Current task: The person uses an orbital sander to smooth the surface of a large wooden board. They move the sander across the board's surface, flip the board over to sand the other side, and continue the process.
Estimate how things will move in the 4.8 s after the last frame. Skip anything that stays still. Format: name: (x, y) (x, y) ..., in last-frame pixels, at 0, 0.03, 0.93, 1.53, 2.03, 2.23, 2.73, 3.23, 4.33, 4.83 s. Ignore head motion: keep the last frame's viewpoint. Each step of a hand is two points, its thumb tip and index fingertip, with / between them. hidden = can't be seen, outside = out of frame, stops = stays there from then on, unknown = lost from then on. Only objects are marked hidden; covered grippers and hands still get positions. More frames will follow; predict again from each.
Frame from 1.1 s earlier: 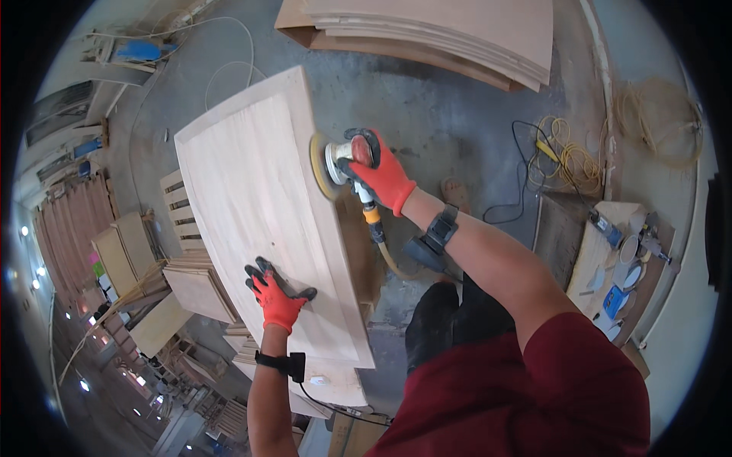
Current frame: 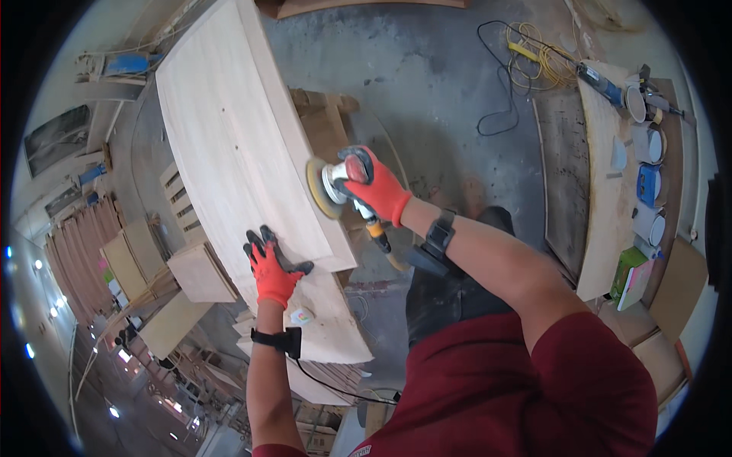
orbital sander with yellow pad: (337, 183) (340, 191) (385, 259) (368, 239) (350, 215) (337, 194) (320, 156) (299, 112) (263, 37) (267, 4)
left hand: (305, 277)/(271, 242) (303, 275)/(269, 241) (292, 264)/(261, 229) (296, 257)/(264, 223) (299, 265)/(265, 231) (300, 266)/(266, 233) (305, 272)/(268, 236) (311, 273)/(277, 242) (263, 161)/(233, 127) (266, 165)/(235, 131)
right hand: (344, 188)/(345, 157) (347, 196)/(348, 164) (384, 277)/(399, 238) (368, 227)/(369, 212) (351, 226)/(362, 187) (342, 210)/(350, 171) (322, 172)/(333, 130) (304, 127)/(315, 85) (267, 48)/(279, 16) (267, 8)/outside

